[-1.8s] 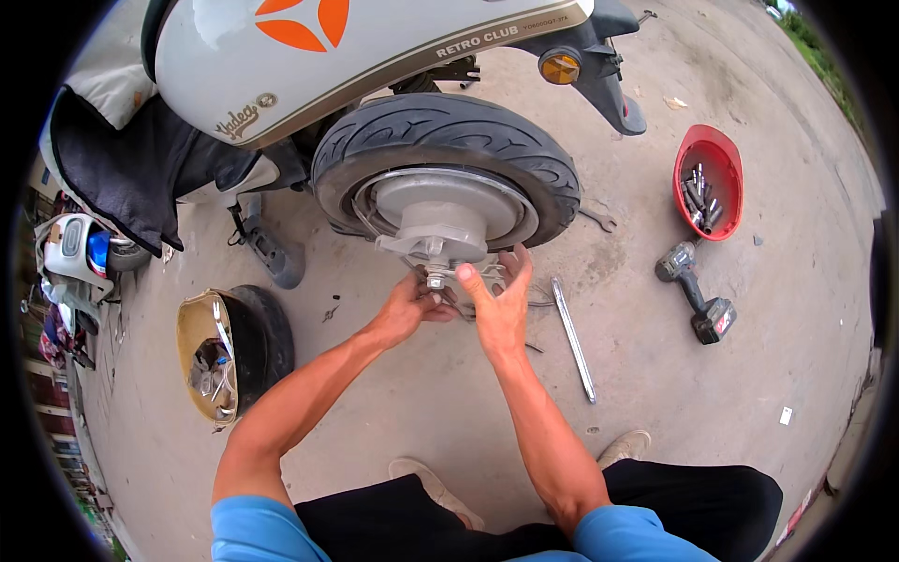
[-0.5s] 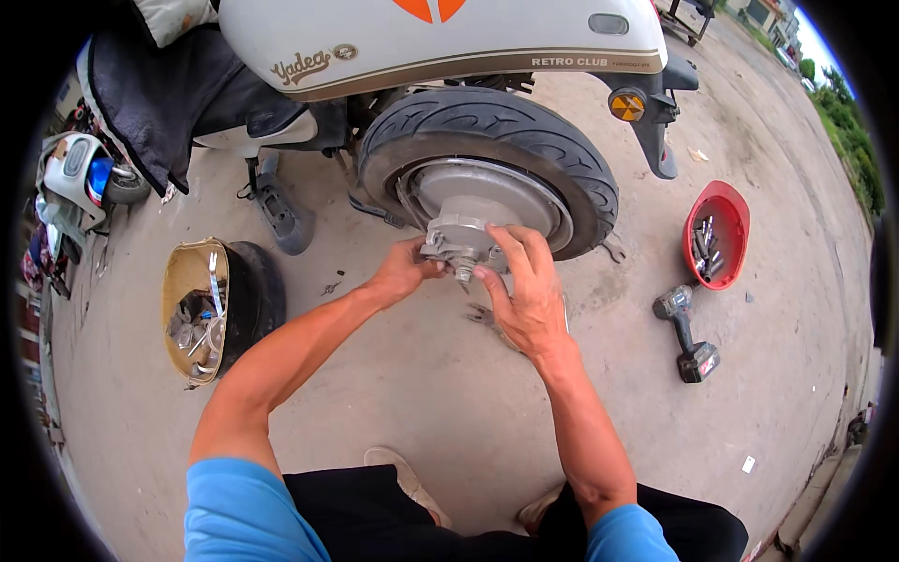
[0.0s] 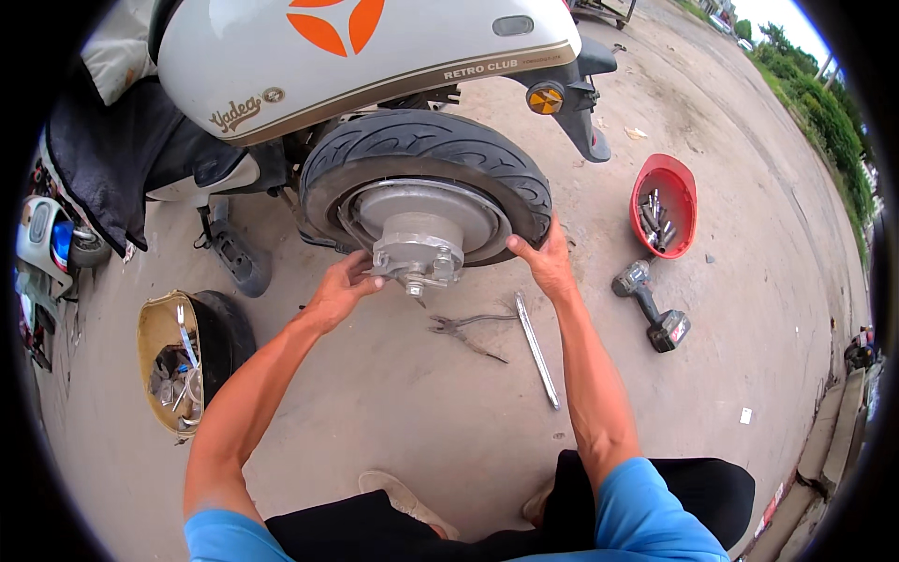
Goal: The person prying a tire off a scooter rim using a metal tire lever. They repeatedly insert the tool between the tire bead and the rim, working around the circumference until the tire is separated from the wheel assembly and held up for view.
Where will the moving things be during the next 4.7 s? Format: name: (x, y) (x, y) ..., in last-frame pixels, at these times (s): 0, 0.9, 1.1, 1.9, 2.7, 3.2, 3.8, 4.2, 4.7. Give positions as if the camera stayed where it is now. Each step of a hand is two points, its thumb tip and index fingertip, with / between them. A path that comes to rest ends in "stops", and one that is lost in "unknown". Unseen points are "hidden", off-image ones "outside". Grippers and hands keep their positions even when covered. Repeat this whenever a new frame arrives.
black rubber scooter tire: (426, 162) (431, 175) (440, 173) (451, 184) (421, 170) (430, 159) (422, 165) stops
curved shiny metal tire lever: (537, 350) (537, 350) (537, 350) (537, 350) (530, 354) (520, 373) (526, 377) (524, 335) (412, 169)
silver wheel rim with hub and brake plate: (421, 236) (416, 236) (419, 236) (447, 234) (422, 239) (431, 229) (421, 236) stops
left hand: (379, 281)/(373, 255) (375, 283)/(372, 264) (373, 284)/(371, 264) (343, 292)/(346, 275) (342, 231)/(315, 196) (357, 222)/(317, 183) (360, 227)/(323, 163) stops
right hand: (510, 238)/(531, 202) (505, 213)/(525, 180) (503, 219)/(524, 178) (507, 216)/(524, 183) (524, 348)/(539, 344) (519, 364)/(543, 359) (523, 375)/(540, 367) (546, 360)/(545, 337) (530, 184)/(509, 155)

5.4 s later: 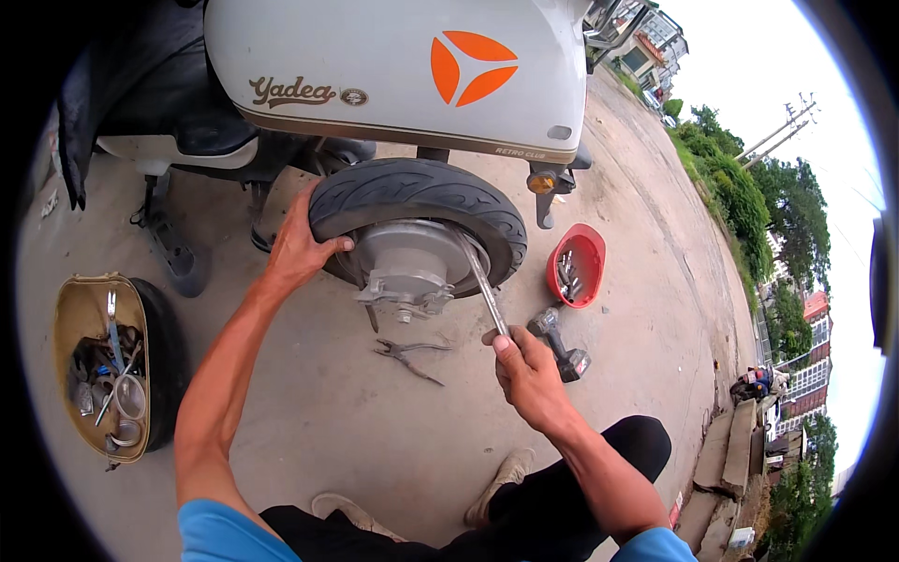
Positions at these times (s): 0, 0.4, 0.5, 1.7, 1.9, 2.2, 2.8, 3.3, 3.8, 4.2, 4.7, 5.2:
black rubber scooter tire: (419, 204) (414, 211) (409, 215) (407, 212) (407, 215) (402, 218) (408, 218) (405, 208) (405, 208) (416, 210) stops
curved shiny metal tire lever: (489, 298) (455, 304) (436, 296) (546, 285) (495, 314) (456, 310) (482, 308) (525, 297) (541, 268) (528, 259) (541, 251) (468, 302)
flat worn metal tire lever: (364, 288) (364, 288) (364, 288) (364, 288) (364, 288) (364, 288) (364, 288) (334, 276) (333, 388) stops
left hand: (352, 243)/(318, 178) (354, 246)/(317, 177) (352, 249)/(311, 184) (349, 241)/(306, 188) (349, 240)/(305, 190) (348, 241)/(303, 191) (356, 241)/(341, 164) (324, 266)/(320, 276) (302, 281)/(282, 264) (349, 261)/(307, 206) (347, 248)/(314, 190) (348, 247)/(320, 186)
right hand: (493, 335)/(479, 345) (452, 342)/(448, 345) (433, 330)/(436, 332) (569, 301)/(561, 324) (501, 342)/(486, 357) (440, 349)/(429, 351) (498, 335)/(504, 332) (552, 326)/(544, 336) (573, 286)/(575, 311) (544, 278)/(541, 303) (566, 263)/(554, 284) (464, 344)/(455, 330)

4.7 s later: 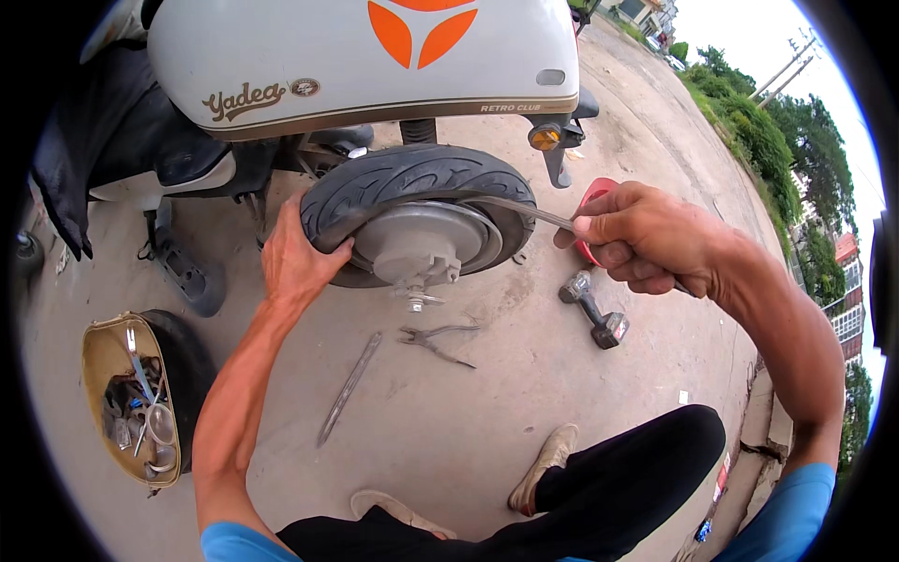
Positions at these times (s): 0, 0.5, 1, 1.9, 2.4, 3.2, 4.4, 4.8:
black rubber scooter tire: (419, 190) (417, 188) (414, 202) (420, 203) (407, 205) (419, 208) (405, 210) (428, 211)
curved shiny metal tire lever: (548, 216) (473, 280) (471, 297) (520, 286) (447, 261) (560, 264) (512, 325) (602, 256)
left hand: (345, 241)/(300, 189) (345, 240)/(303, 183) (345, 263)/(295, 187) (303, 180)/(308, 195) (273, 202)/(295, 207) (333, 150)/(353, 167) (281, 159)/(304, 178) (398, 173)/(380, 167)
right hand: (578, 227)/(568, 253) (478, 328)/(470, 312) (485, 325)/(491, 319) (530, 298)/(512, 306) (458, 291)/(464, 292) (580, 275)/(575, 288) (516, 335)/(523, 343) (598, 243)/(592, 251)

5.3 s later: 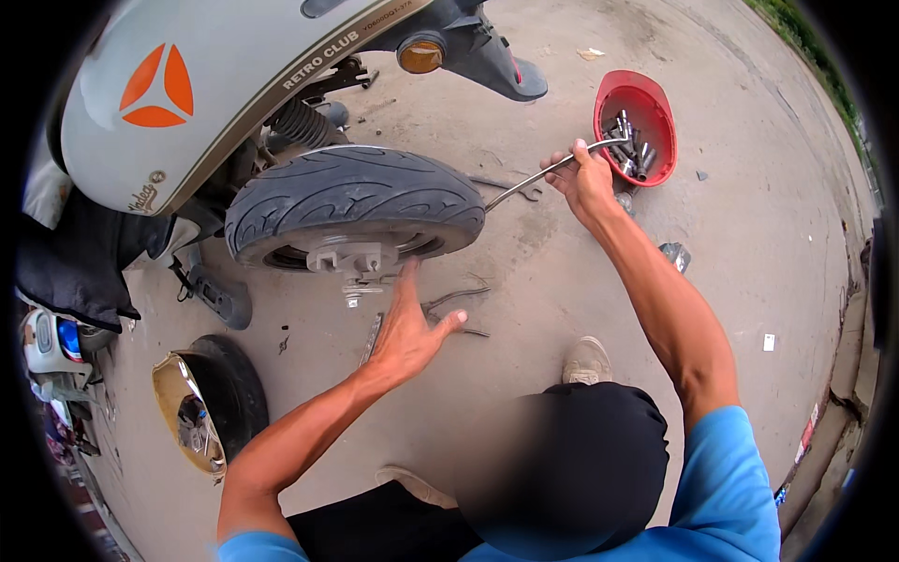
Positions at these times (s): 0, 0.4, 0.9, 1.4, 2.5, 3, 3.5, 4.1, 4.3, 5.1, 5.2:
black rubber scooter tire: (355, 204) (343, 262) (356, 294) (357, 299) (366, 220) (353, 244) (330, 278) (369, 331) (368, 352) (437, 346) (436, 323)
curved shiny metal tire lever: (551, 169) (465, 164) (414, 197) (401, 218) (527, 225) (496, 246) (430, 295) (525, 311) (523, 301) (465, 281) (465, 281)
left hand: (466, 320)/(415, 265) (490, 282)/(421, 270) (476, 285)/(432, 286) (475, 291)/(440, 285) (435, 276)/(470, 221) (332, 280)/(353, 203) (306, 292)/(307, 247) (342, 379)/(332, 345) (340, 400)/(341, 387) (384, 429)/(353, 308) (373, 418)/(336, 300)
right hand: (576, 142)/(567, 152) (496, 124)/(486, 131) (424, 133)/(417, 141) (404, 151)/(409, 157) (564, 224)/(556, 220) (511, 264)/(537, 303) (436, 371)/(451, 387) (470, 361)/(475, 366) (533, 366)/(545, 313) (565, 349)/(522, 279) (581, 331)/(546, 265)

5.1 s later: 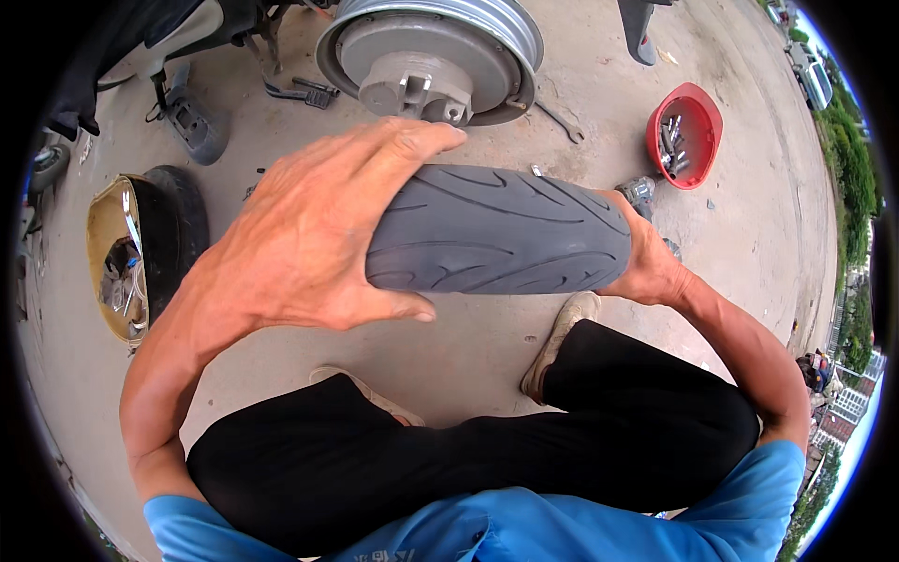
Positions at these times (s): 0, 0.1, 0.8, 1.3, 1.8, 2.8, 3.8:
black rubber scooter tire: (492, 229) (492, 204) (564, 224) (557, 238) (559, 254) (584, 263) (590, 263)
left hand: (408, 310)/(455, 138) (387, 293)/(412, 127) (498, 295)/(520, 149) (444, 315)/(477, 211) (569, 320)/(502, 220) (506, 254)/(465, 236) (499, 235)/(478, 224)
right hand: (591, 284)/(579, 200) (605, 274)/(596, 199) (607, 278)/(636, 172) (641, 256)/(645, 224) (665, 232)/(664, 172) (691, 206)/(641, 208) (705, 197)/(645, 199)

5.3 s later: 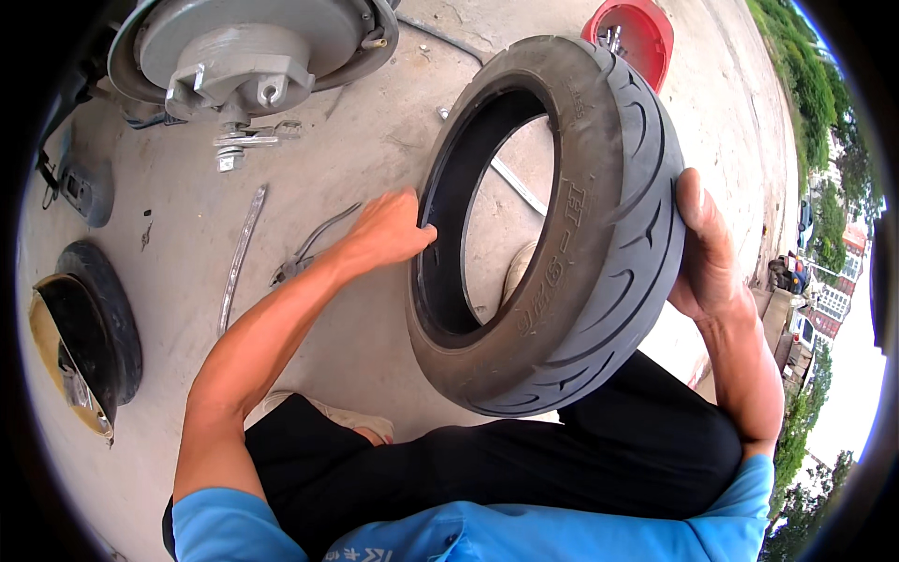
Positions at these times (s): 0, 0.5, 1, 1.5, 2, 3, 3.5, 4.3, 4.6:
black rubber scooter tire: (545, 228) (541, 240) (561, 237) (560, 250) (564, 254) (552, 170) (551, 173) (534, 240) (540, 218)
left hand: (426, 231)/(403, 222) (422, 235)/(404, 221) (425, 225)/(421, 198) (414, 244)/(426, 223) (429, 242)/(434, 213) (435, 210)/(412, 219) (439, 215)/(413, 221) (429, 216)/(417, 182) (432, 196)/(404, 164)
right hand: (695, 175)/(611, 161) (678, 274)/(597, 178) (686, 366)/(625, 191) (721, 309)/(620, 186) (707, 353)/(619, 193) (709, 111)/(650, 101) (708, 136)/(632, 126) (619, 398)/(554, 280) (690, 273)/(594, 205)

